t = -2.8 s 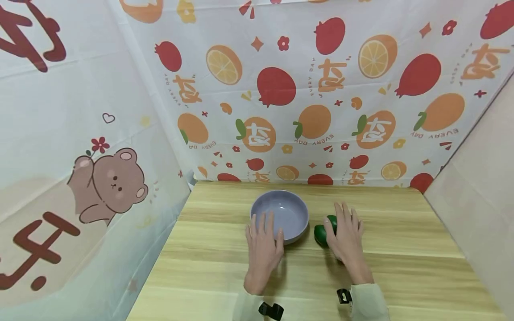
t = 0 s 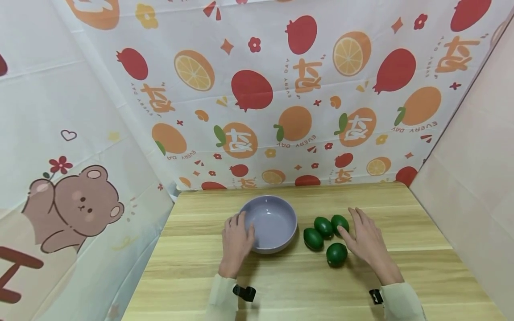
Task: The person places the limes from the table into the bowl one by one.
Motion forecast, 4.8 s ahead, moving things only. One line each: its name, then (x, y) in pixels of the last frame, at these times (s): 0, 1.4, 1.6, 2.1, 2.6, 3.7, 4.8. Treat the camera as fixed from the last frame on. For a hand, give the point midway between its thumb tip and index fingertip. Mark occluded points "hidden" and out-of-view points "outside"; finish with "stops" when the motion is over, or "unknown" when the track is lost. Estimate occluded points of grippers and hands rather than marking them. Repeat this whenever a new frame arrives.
green lime: (337, 255) (337, 255) (337, 255) (337, 255) (335, 256) (333, 256) (337, 235)
left hand: (235, 218) (234, 224) (234, 224) (229, 222) (225, 224) stops
right hand: (332, 217) (326, 234) (326, 236) (322, 244) (318, 251) (314, 258) (319, 236)

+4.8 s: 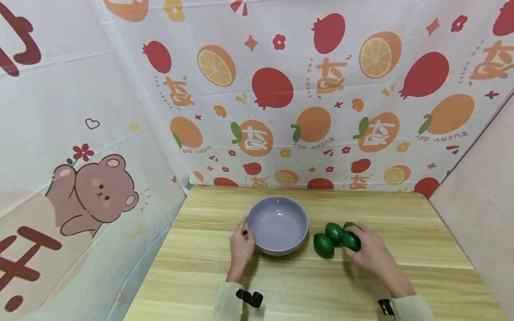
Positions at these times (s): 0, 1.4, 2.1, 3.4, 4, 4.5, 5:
green lime: (352, 241) (324, 216) (306, 216) (289, 228) (286, 233) stops
right hand: (332, 240) (304, 215) (285, 216) (269, 228) (265, 232) stops

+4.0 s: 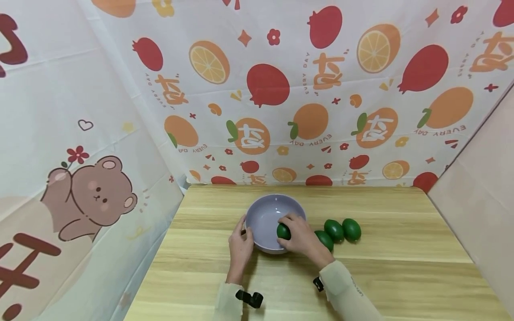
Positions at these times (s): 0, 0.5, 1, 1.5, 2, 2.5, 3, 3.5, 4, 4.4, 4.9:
right hand: (264, 232) (263, 233) (262, 233) (262, 234) (261, 236) (261, 234) (261, 231) (263, 220) (275, 211) (289, 207) (299, 213)

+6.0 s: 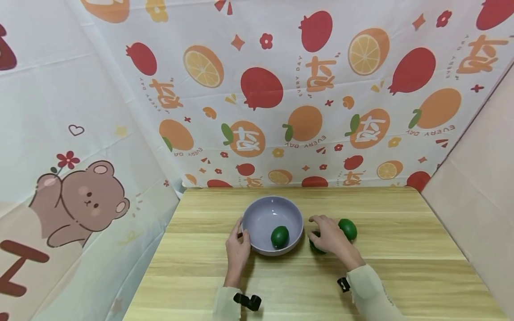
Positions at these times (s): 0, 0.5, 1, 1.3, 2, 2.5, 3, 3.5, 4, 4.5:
right hand: (296, 228) (294, 234) (294, 237) (295, 240) (296, 244) (297, 246) (294, 247) (292, 245) (292, 240) (293, 235)

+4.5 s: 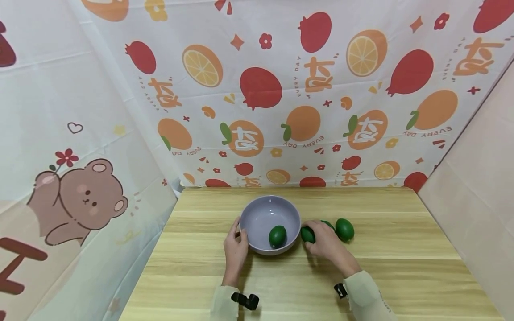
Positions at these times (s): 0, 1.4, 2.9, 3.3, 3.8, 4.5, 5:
green lime: (308, 235) (303, 223) (285, 219) (283, 220) (283, 218) (280, 215) (278, 215)
right hand: (290, 235) (284, 222) (267, 218) (265, 219) (264, 218) (262, 214) (260, 214)

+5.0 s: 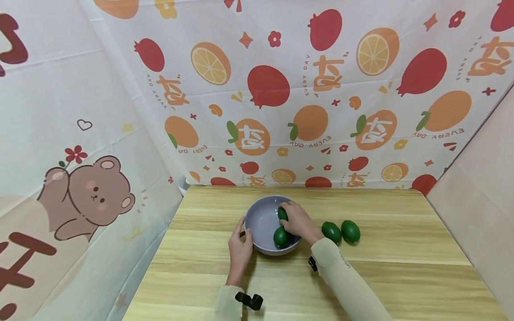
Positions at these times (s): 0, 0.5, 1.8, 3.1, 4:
right hand: (265, 213) (264, 213) (263, 212) (277, 193) (296, 190)

